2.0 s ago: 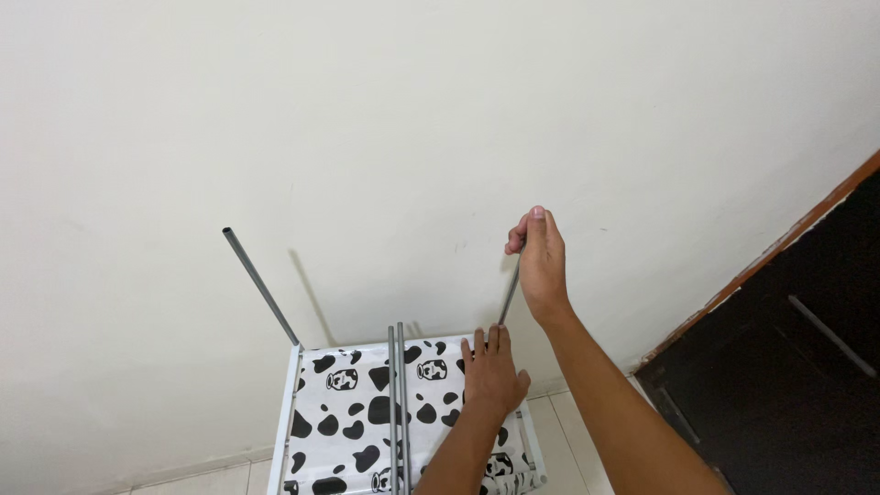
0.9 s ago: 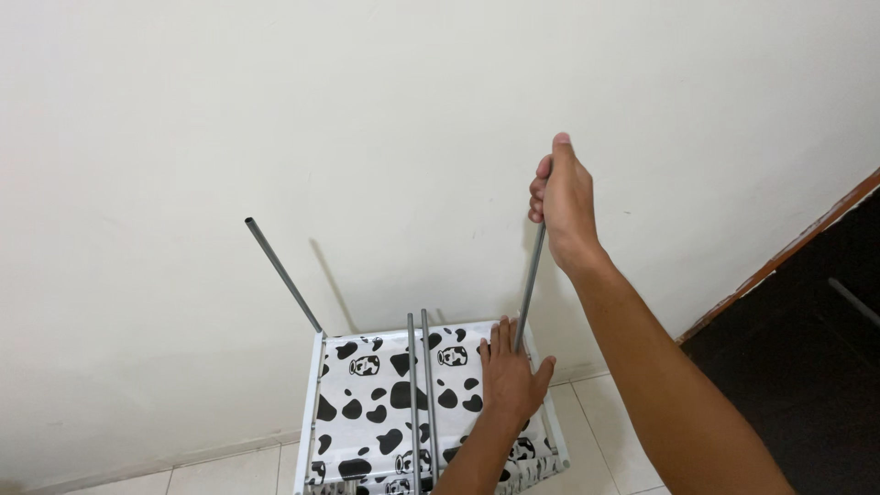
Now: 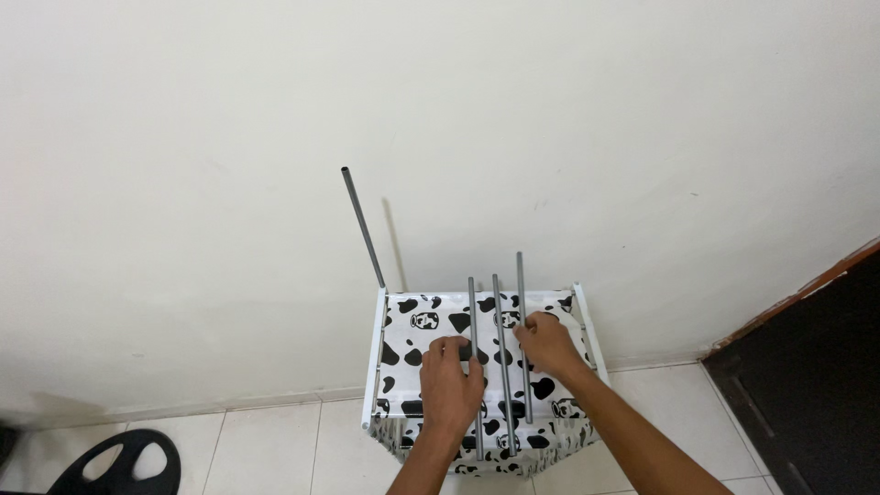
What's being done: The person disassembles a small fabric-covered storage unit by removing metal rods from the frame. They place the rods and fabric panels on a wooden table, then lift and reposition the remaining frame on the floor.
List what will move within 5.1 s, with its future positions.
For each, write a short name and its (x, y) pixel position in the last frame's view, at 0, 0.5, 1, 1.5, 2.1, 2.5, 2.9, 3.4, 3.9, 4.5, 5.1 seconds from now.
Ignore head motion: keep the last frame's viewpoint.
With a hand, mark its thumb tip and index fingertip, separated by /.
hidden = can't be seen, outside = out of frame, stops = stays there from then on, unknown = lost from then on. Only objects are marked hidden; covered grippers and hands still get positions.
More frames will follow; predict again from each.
grey metal rod: (524, 337) (511, 350) (502, 370) (488, 371) (419, 269) stops
grey metal rod: (364, 228) (364, 228) (364, 228) (364, 228) (364, 228) (364, 228) (372, 226) (380, 224) stops
grey metal rod: (476, 364) (484, 366) (489, 365) (463, 283) stops
grey metal rod: (503, 362) (503, 362) (496, 370) (440, 275) stops
left hand: (474, 360)/(463, 343) (487, 368)/(479, 339) (492, 364)/(485, 335) (449, 327)/(439, 311) (408, 313)/(388, 304) (409, 313)/(395, 291) (411, 315)/(397, 288) (409, 312)/(398, 287) stops
right hand: (519, 326)/(523, 331) (511, 345)/(521, 338) (507, 371)/(514, 356) (491, 314)/(504, 307) (509, 289)/(526, 280) (385, 233)/(398, 207) (378, 182)/(381, 216) (383, 172)/(385, 220) (386, 173)/(388, 219) (376, 177)/(393, 220) (382, 176)/(396, 217)

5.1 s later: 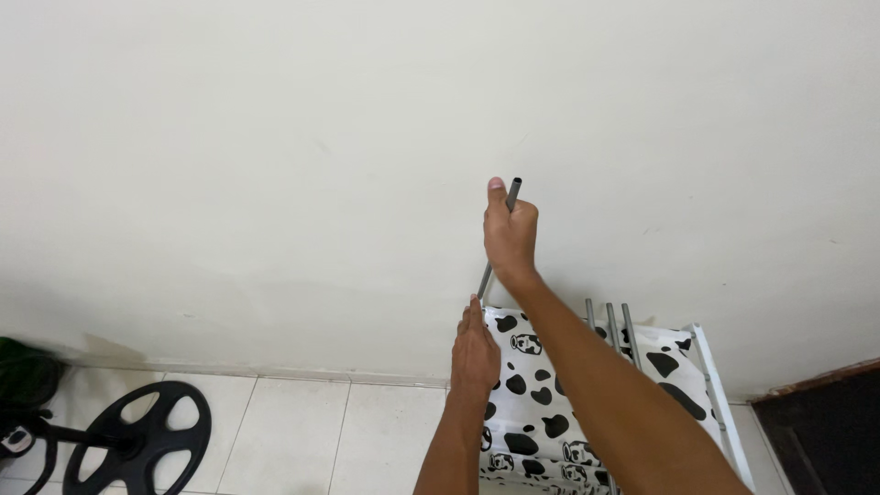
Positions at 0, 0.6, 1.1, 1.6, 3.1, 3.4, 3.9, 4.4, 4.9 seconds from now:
grey metal rod: (633, 344) (633, 344) (633, 344) outside hidden hidden hidden hidden hidden
grey metal rod: (498, 242) (678, 145) (676, 454) (638, 455) outside hidden hidden hidden hidden
grey metal rod: (591, 319) (591, 319) (591, 319) (616, 439) hidden hidden hidden hidden hidden
grey metal rod: (613, 331) (613, 331) (613, 331) (660, 478) hidden hidden hidden hidden hidden
left hand: (483, 326)/(472, 297) (475, 328)/(465, 298) (530, 344)/(520, 328) (603, 386)/(600, 381) outside unknown
right hand: (497, 183)/(506, 231) (695, 38)/(692, 86) (649, 378)/(649, 386) (614, 377)/(605, 389) unknown

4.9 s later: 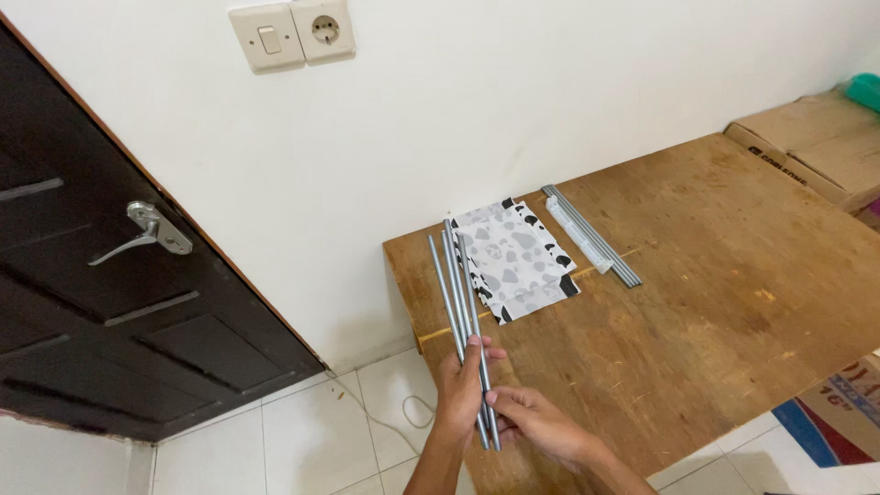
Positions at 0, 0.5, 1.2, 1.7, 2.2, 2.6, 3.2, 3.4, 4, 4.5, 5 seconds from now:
grey metal rod: (467, 330) (526, 278) (594, 258) (616, 242) (597, 238) (593, 241) (595, 230) (594, 228) (597, 222) (590, 214) (585, 210)
grey metal rod: (478, 340) (561, 258) (639, 229) (651, 220) (616, 219) (610, 226) (611, 214) (610, 212) (610, 209) (602, 203) (593, 201)
grey metal rod: (458, 340) (518, 285) (582, 259) (608, 245) (591, 238) (588, 242) (590, 232) (589, 229) (593, 224) (586, 215) (580, 211)
grey metal rod: (465, 337) (523, 282) (589, 258) (614, 244) (594, 239) (590, 241) (593, 231) (592, 228) (595, 223) (588, 214) (583, 210)
left hand: (473, 338)/(489, 346) (526, 286)/(536, 287) (581, 266)/(592, 273) (615, 275)/(615, 292) (592, 338)/(566, 328) (592, 343)/(567, 331) (591, 343)/(566, 331) (591, 342)/(566, 329) (587, 345)/(562, 333) (588, 355)/(563, 342) (591, 356)/(564, 346)
right hand: (490, 394)/(478, 412) (543, 333)/(537, 350) (598, 311)/(589, 327) (619, 292)/(609, 304) (602, 269)/(601, 282) (598, 273)/(599, 287) (598, 268)/(598, 257) (597, 268)/(598, 256) (606, 277)/(604, 257) (597, 268)/(593, 253) (595, 257)/(585, 242)

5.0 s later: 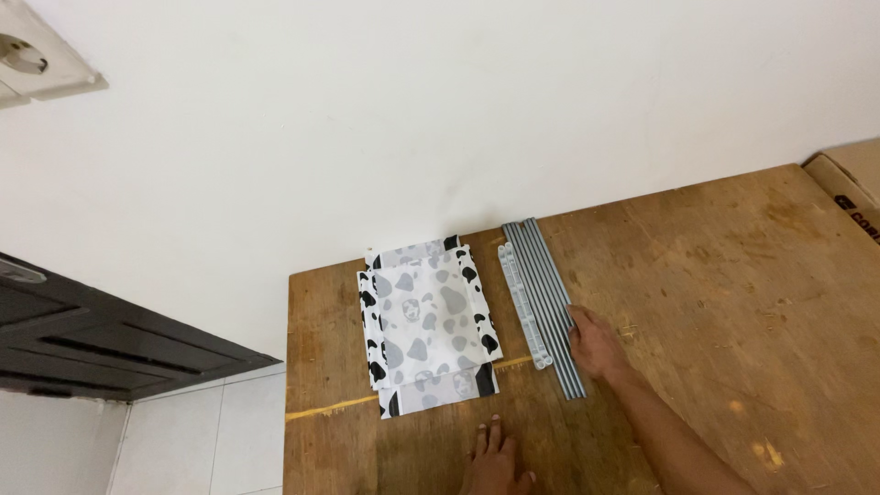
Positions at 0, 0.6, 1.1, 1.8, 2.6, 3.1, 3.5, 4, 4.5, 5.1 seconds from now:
left hand: (533, 476)/(511, 441) (530, 475)/(507, 437) (529, 472)/(505, 437) (464, 348)/(443, 321) (415, 403)/(401, 388) (333, 488)/(315, 473) outside outside outside outside
right hand: (578, 331)/(573, 304) (597, 329)/(594, 329) (590, 327)/(588, 326) (586, 339)/(579, 336) (591, 343)/(591, 332) (622, 333)/(618, 328) (534, 340)/(540, 327) (245, 477)/(244, 441) outside outside

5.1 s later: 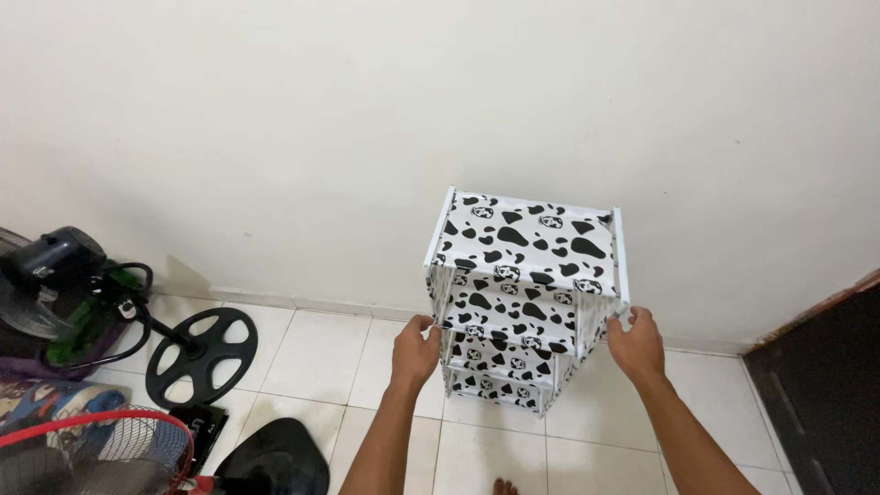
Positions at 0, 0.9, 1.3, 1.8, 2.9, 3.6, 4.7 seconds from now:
cow-print fabric shelf rack: (523, 292) (538, 285) (541, 280) (548, 281) (546, 283) (558, 288) (569, 304)
left hand: (436, 326)/(429, 321) (445, 285)/(441, 284) (447, 289)/(442, 287) (448, 292)/(444, 287) (451, 300)/(448, 296) (475, 319)/(470, 319) (458, 249)/(464, 242)
right hand: (612, 319)/(634, 311) (623, 301)/(646, 286) (449, 285)/(442, 270) (449, 289)/(454, 281) (448, 291)/(453, 288) (450, 242)/(452, 230) (467, 251)/(473, 249)

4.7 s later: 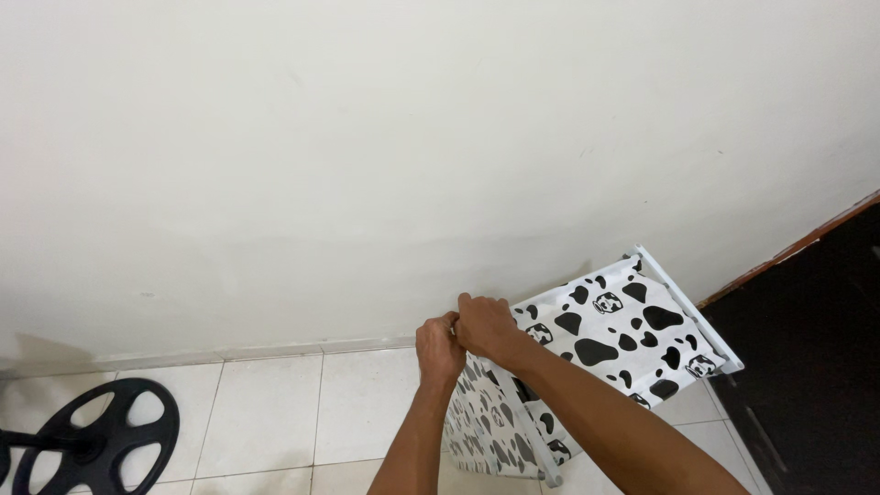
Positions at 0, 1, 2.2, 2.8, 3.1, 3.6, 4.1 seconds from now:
cow-print fabric shelf rack: (584, 364) (574, 374) (522, 343) (513, 369) stops
left hand: (456, 327)/(462, 315) (468, 361)/(471, 370) (480, 300)/(448, 279) (649, 432)/(636, 427) (656, 431)/(646, 420) (649, 432)/(649, 420) (646, 429)/(644, 420)
right hand: (463, 322)/(469, 317) (567, 284)/(583, 266) (643, 329)/(634, 338) (655, 399)/(663, 403) (651, 417)/(649, 413) (648, 420)/(657, 409) (648, 413)/(660, 408)

